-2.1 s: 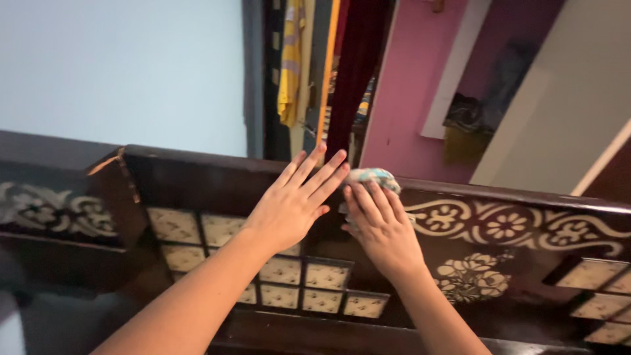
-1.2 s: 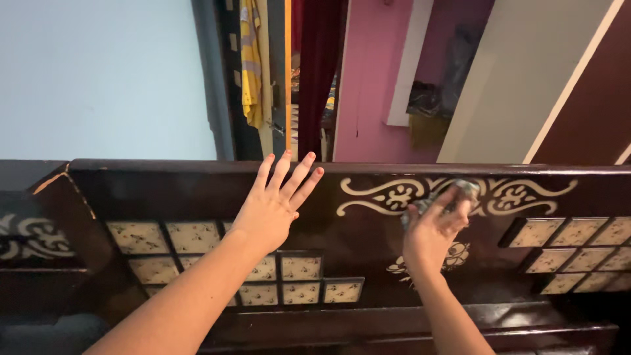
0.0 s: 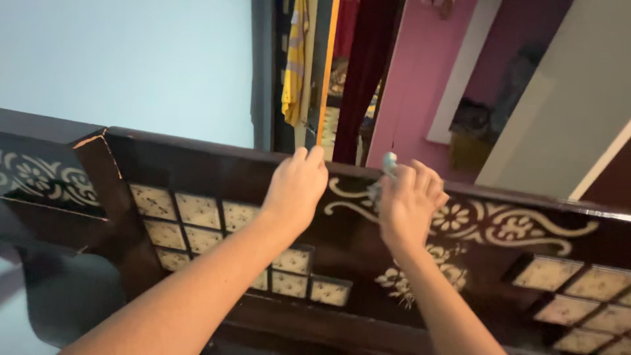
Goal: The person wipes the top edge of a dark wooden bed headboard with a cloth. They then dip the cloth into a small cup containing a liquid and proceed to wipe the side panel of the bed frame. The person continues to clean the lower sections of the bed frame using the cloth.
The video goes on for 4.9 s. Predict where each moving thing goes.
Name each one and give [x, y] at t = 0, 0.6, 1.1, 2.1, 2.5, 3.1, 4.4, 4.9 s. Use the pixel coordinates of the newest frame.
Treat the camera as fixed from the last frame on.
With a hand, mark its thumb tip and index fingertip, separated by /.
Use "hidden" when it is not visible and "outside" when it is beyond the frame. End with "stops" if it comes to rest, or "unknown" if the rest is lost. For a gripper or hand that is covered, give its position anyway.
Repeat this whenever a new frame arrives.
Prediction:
white and teal patterned cloth: [387, 176] [375, 234] [348, 229] [455, 244] [341, 238] [502, 269] [318, 238] [350, 264]
left hand: [311, 177]/[316, 172] [311, 228]/[341, 204] [305, 232]/[342, 213] [286, 235]/[322, 214] [285, 236]/[322, 215] [290, 238]/[324, 212] [308, 225]/[317, 220] [345, 239]/[330, 235]
right hand: [384, 180]/[396, 173] [379, 233]/[390, 226] [346, 261]/[337, 233] [422, 264]/[437, 241] [353, 270]/[342, 244] [461, 266]/[499, 261] [339, 228]/[323, 225] [388, 246]/[379, 248]

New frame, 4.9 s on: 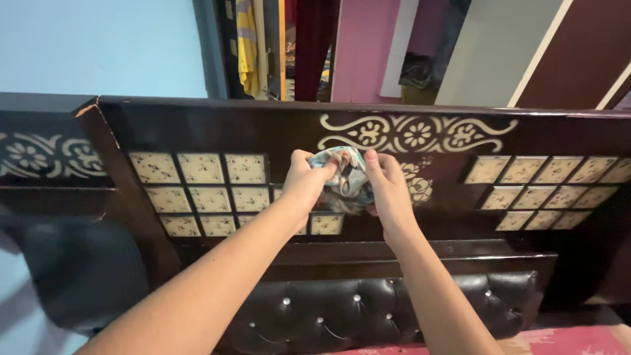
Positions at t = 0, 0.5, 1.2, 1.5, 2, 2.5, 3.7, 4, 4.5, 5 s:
white and teal patterned cloth: [341, 179] [366, 214] [289, 255] [221, 266] [250, 253] [327, 231] [317, 227] [313, 238] [306, 220] [289, 202]
left hand: [335, 160]/[320, 162] [344, 188]/[354, 190] [268, 223]/[291, 223] [197, 235]/[233, 247] [230, 231]/[247, 229] [316, 193]/[334, 204] [318, 181]/[322, 195] [321, 188]/[323, 199] [295, 178]/[304, 195] [295, 183]/[296, 190]
right hand: [371, 155]/[363, 164] [399, 194]/[386, 196] [309, 218]/[295, 229] [233, 233]/[232, 245] [275, 225]/[256, 234] [340, 205]/[333, 235] [305, 248]/[310, 191] [307, 254]/[313, 174] [277, 233]/[308, 178] [278, 234]/[287, 169]

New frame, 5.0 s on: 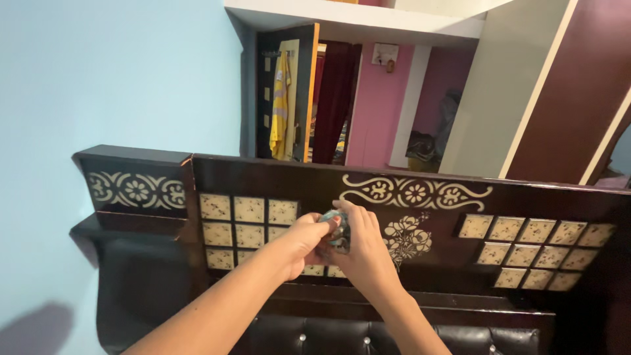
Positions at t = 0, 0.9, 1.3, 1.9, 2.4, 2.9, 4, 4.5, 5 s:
white and teal patterned cloth: [335, 230] [404, 164] [391, 170] [393, 175] [350, 165] [433, 183] [428, 177] [356, 168] [432, 178]
left hand: [339, 218]/[337, 224] [368, 176]/[365, 169] [349, 177]/[352, 173] [335, 185]/[346, 165] [333, 188]/[341, 177] [339, 195]/[348, 169] [340, 175]/[347, 170] [337, 177]/[346, 172] [331, 175]/[343, 170]
right hand: [327, 251]/[338, 204] [405, 170]/[406, 151] [394, 170]/[388, 160] [398, 177]/[392, 163] [354, 167]/[357, 158] [437, 174]/[437, 169] [432, 174]/[434, 168] [359, 167]/[362, 163] [433, 176]/[434, 167]

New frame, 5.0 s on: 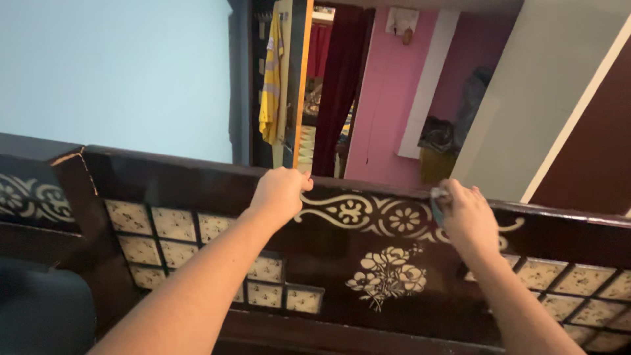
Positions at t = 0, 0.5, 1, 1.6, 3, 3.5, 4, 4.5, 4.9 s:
white and teal patterned cloth: [439, 203] [341, 181] [306, 175] [227, 167] [466, 198] [386, 196] [469, 202] [400, 192] [547, 211]
left hand: [293, 190]/[311, 183] [304, 188]/[316, 184] [200, 184]/[229, 160] [196, 186]/[224, 167] [330, 198]/[330, 195] [336, 204]/[335, 200] [326, 201]/[333, 184] [323, 199]/[333, 173] [415, 212]/[424, 186]
right hand: [440, 201]/[443, 187] [342, 181]/[347, 176] [314, 177]/[312, 170] [237, 170]/[234, 161] [476, 199]/[474, 192] [392, 193]/[392, 187] [475, 195]/[475, 191] [402, 192]/[405, 181] [552, 217]/[546, 205]

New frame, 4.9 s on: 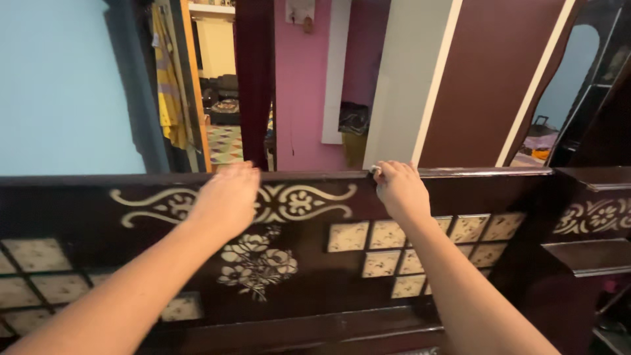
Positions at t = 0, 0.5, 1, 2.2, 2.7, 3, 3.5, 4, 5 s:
white and teal patterned cloth: [377, 174] [359, 171] [323, 167] [360, 172] [445, 172] [396, 173] [426, 172] [347, 173] [348, 175]
left hand: [245, 193]/[254, 165] [286, 215]/[307, 180] [290, 193]/[295, 190] [309, 189]/[311, 192] [304, 187]/[309, 187] [300, 191]/[307, 193] [301, 190]/[306, 191] [299, 191]/[305, 190] [298, 187]/[301, 186]
right hand: [380, 179]/[376, 168] [362, 177]/[360, 172] [326, 169]/[325, 162] [367, 175]/[363, 172] [447, 170]/[438, 168] [407, 178]/[399, 177] [430, 172]/[427, 161] [355, 175]/[350, 163] [360, 178]/[352, 159]

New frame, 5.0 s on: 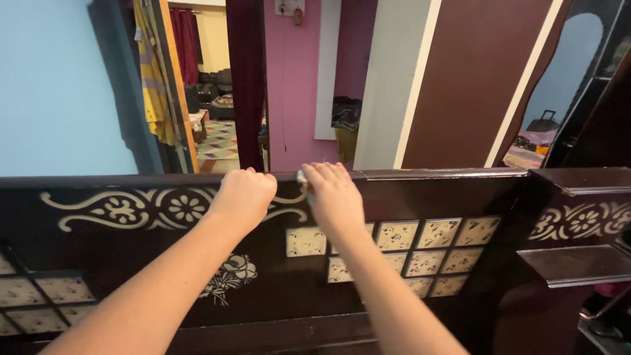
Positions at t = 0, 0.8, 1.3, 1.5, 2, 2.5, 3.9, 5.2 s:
white and teal patterned cloth: [304, 181] [321, 201] [356, 191] [394, 193] [315, 194] [349, 204] [298, 226] [295, 335]
left hand: [255, 193]/[258, 193] [266, 199]/[272, 191] [255, 202]/[259, 200] [256, 201]/[261, 199] [259, 204]/[263, 199] [263, 203]/[268, 200] [254, 208]/[258, 183] [271, 349]/[259, 325]
right hand: [316, 185]/[308, 165] [291, 203]/[283, 170] [358, 200]/[361, 169] [400, 201]/[405, 169] [317, 202]/[319, 169] [365, 215]/[354, 180] [303, 241]/[296, 210] [291, 330]/[289, 312]

